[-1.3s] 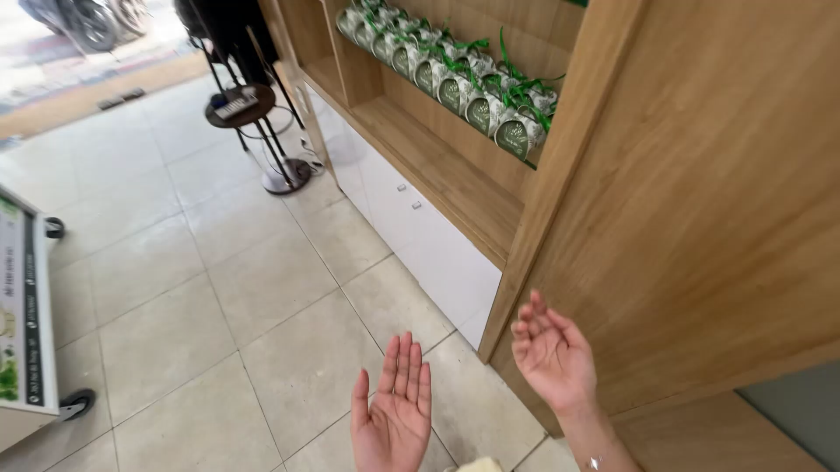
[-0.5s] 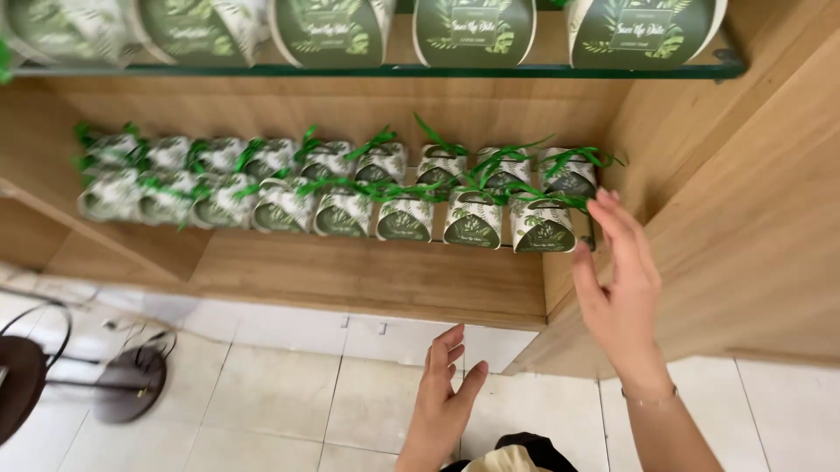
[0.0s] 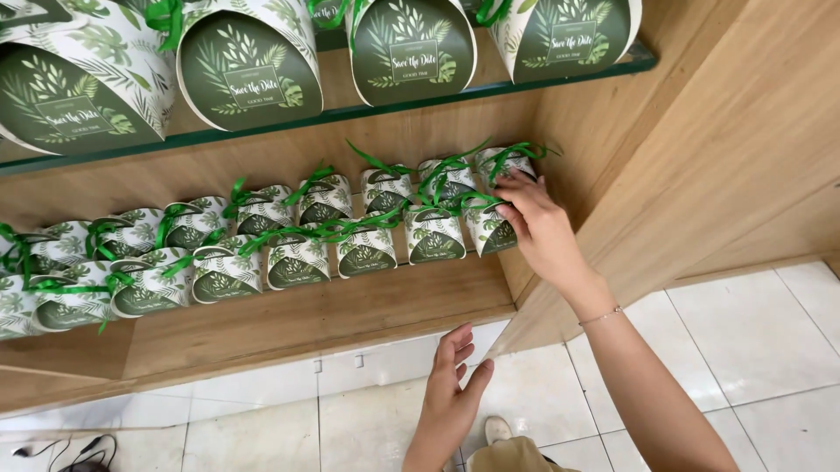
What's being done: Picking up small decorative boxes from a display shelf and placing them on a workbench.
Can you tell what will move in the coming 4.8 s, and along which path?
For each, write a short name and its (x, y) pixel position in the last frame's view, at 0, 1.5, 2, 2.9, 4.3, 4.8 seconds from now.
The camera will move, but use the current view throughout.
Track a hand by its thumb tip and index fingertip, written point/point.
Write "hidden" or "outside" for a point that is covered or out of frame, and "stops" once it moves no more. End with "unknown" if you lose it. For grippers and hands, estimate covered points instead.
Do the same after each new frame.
small green and white gift box with ribbon: (493, 226) outside outside outside outside outside
left hand: (490, 363)/(469, 329) outside outside outside outside outside
right hand: (501, 208)/(497, 194) outside outside outside outside outside

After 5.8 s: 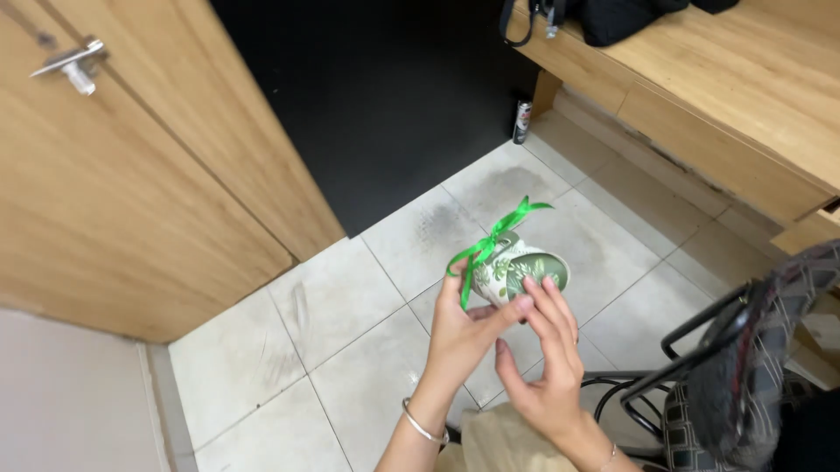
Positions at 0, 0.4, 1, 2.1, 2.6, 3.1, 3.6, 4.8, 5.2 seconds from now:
small green and white gift box with ribbon: (517, 271) (532, 228) (688, 191) (799, 12) (778, 31) (780, 55) (780, 59) outside hidden
left hand: (524, 299)/(489, 252) (517, 230)/(520, 204) (642, 225)/(650, 192) (744, 75)/(749, 52) (742, 67)/(751, 45) (748, 78)/(758, 70) (759, 74)/(772, 64) (591, 68)/(589, 70) (424, 83)/(416, 89)
right hand: (503, 341)/(523, 299) (579, 271)/(604, 242) (674, 265)/(696, 240) (768, 100)/(802, 66) (778, 102)/(792, 106) (750, 165)/(757, 172) (751, 173)/(756, 180) (638, 95)/(628, 93) (461, 71)/(450, 76)

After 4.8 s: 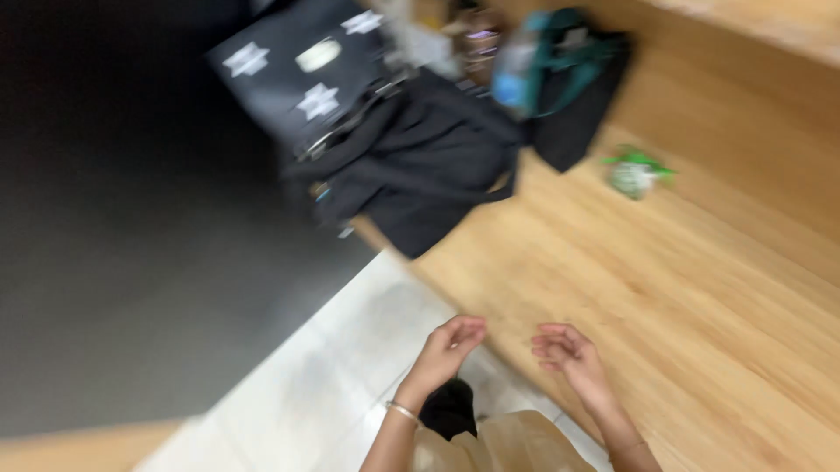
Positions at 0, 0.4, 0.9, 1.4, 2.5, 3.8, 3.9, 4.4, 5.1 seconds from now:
left hand: (479, 333)/(482, 323) (239, 393)/(240, 380) outside outside outside unknown
right hand: (550, 344)/(542, 329) (319, 317)/(312, 310) (74, 450)/(71, 447) outside outside unknown

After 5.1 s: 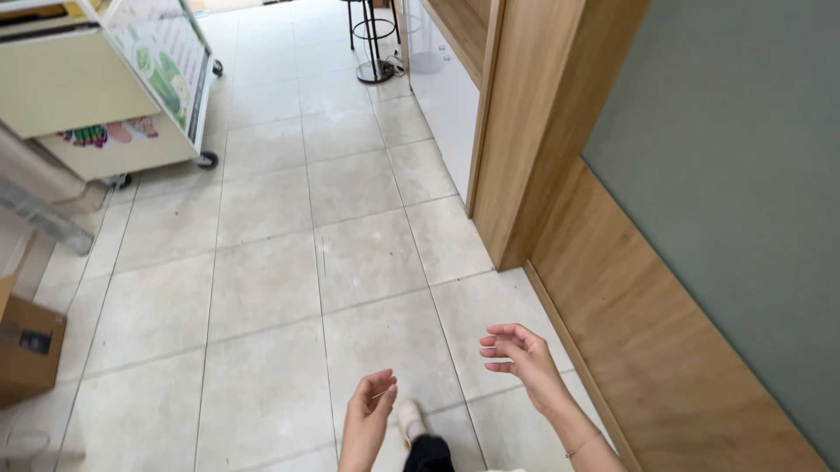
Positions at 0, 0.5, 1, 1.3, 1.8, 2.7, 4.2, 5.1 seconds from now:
left hand: (391, 390)/(389, 375) (370, 229)/(371, 224) (364, 118)/(366, 116) (360, 66)/(364, 67) outside outside outside outside
right hand: (499, 342)/(489, 332) (451, 203)/(447, 202) (422, 87)/(418, 88) (424, 56)/(422, 56) outside outside outside outside

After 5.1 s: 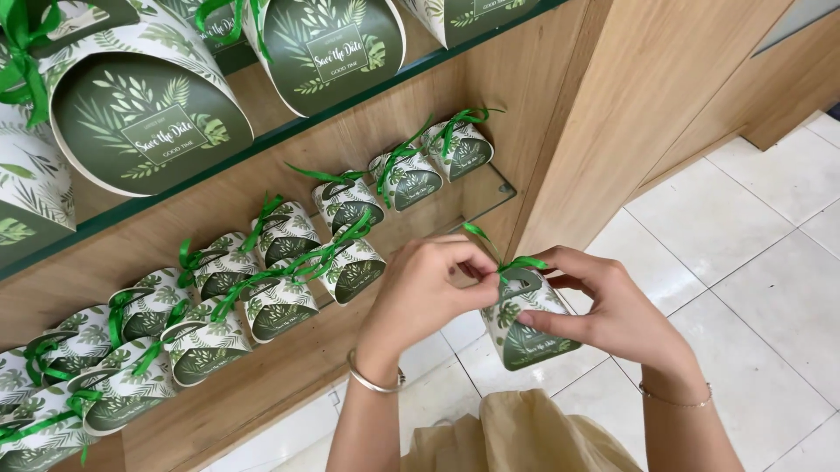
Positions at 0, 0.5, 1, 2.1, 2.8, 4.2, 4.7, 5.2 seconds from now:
small green and white gift box with ribbon: (528, 317) (529, 303) (557, 307) outside outside outside outside outside
left hand: (491, 285)/(482, 278) (502, 294)/(490, 277) (549, 353)/(508, 264) outside outside outside outside outside
right hand: (523, 321)/(519, 280) (555, 282)/(530, 249) (569, 260)/(543, 251) outside outside outside outside outside

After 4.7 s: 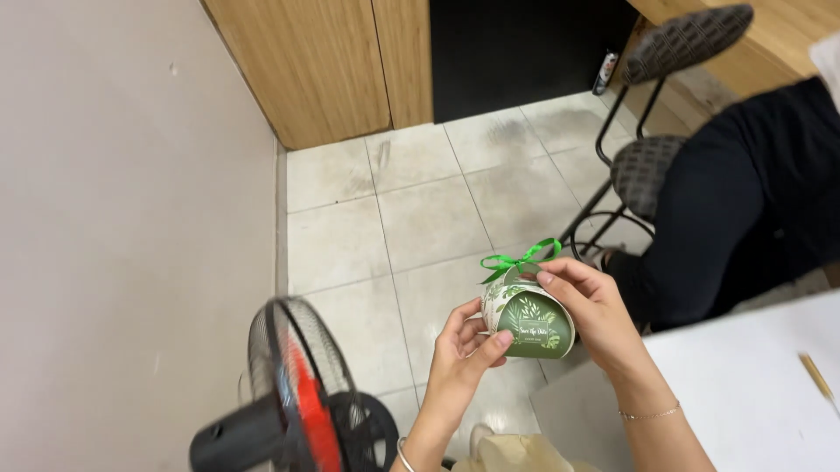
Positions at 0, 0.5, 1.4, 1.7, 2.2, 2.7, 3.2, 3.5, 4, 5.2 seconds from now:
small green and white gift box with ribbon: (529, 319) (480, 152) (563, 3) outside outside outside (788, 54) (782, 66) (790, 46) hidden
left hand: (504, 332)/(488, 298) (454, 143)/(456, 140) outside outside outside outside (693, 22)/(693, 32) (700, 29)/(700, 38) (693, 25)/(694, 35) outside
right hand: (546, 276)/(532, 273) (492, 123)/(485, 124) outside outside outside outside (807, 50)/(814, 56) (808, 56)/(809, 61) (781, 68)/(795, 65) outside

